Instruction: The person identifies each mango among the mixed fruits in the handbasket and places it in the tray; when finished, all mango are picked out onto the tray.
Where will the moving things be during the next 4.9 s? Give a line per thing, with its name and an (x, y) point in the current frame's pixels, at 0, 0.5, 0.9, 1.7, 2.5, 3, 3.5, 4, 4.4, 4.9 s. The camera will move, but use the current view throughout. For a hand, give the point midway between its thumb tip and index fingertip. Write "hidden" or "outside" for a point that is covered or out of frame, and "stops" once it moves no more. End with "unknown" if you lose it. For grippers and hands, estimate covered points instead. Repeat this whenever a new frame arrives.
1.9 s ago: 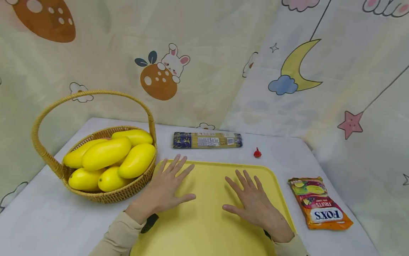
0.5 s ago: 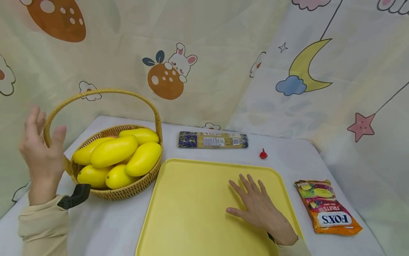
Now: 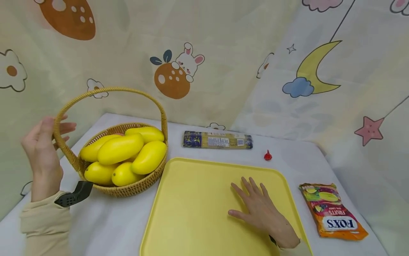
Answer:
yellow mango: (150, 157) (150, 157) (150, 157) (146, 159) (145, 160) (168, 163) (185, 180) (175, 183) (175, 185) (170, 197)
right hand: (232, 198) (209, 181) (167, 167) (142, 161) (140, 160) (163, 163) (181, 179) (169, 184) (166, 180) (161, 168)

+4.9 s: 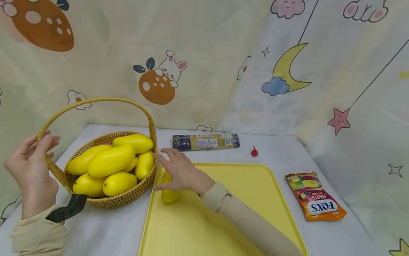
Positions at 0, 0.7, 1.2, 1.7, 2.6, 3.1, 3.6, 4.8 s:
yellow mango: (111, 161) (111, 161) (105, 162) (105, 163) (122, 154) (159, 154) (187, 170) (186, 181)
right hand: (153, 172) (115, 160) (99, 163) (100, 164) (121, 154) (159, 156) (186, 172) (183, 181)

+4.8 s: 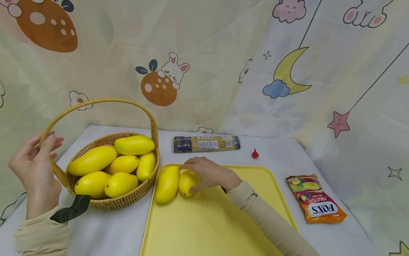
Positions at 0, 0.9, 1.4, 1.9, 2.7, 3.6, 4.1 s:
yellow mango: (135, 145) (135, 145) (129, 146) (126, 146) (123, 146) (177, 154) (202, 161)
right hand: (185, 182) (155, 158) (129, 149) (123, 148) (120, 148) (176, 158) (202, 164)

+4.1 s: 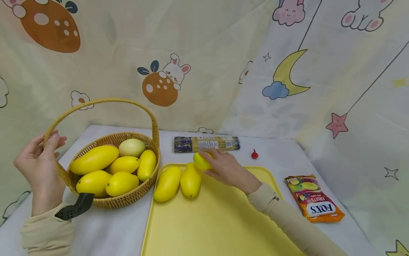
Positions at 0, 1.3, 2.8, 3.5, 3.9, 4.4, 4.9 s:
yellow mango: (203, 161) (208, 184) (203, 183) stops
yellow mango: (124, 165) (124, 165) (124, 165) (121, 166) (121, 166) (122, 164) (135, 158)
right hand: (203, 163) (208, 170) (137, 163) (123, 165) (122, 167) (124, 165) (140, 160)

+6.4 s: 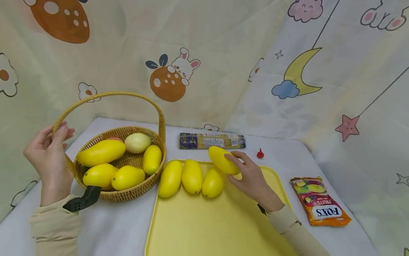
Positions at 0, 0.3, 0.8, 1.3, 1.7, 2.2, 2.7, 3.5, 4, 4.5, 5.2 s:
yellow mango: (224, 161) (234, 164) (228, 174) (230, 177) (230, 180) stops
yellow mango: (128, 178) (128, 178) (128, 178) (128, 178) (128, 178) (128, 178) (128, 178) (126, 177) (126, 178) (126, 176) (139, 168)
right hand: (228, 167) (236, 170) (229, 180) (230, 178) (226, 173) (194, 167) (152, 171) (128, 175) (122, 179) (123, 180) (135, 171)

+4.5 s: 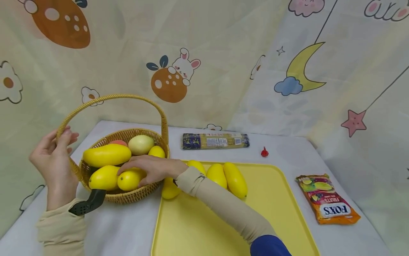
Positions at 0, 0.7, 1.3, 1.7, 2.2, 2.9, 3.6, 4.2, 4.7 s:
yellow mango: (130, 178) (143, 169) (180, 162) (214, 166) (242, 170) (254, 173) (253, 172) (252, 170) (251, 168)
right hand: (127, 182) (139, 173) (179, 167) (213, 170) (243, 176) (253, 176) (252, 174) (251, 169) (249, 168)

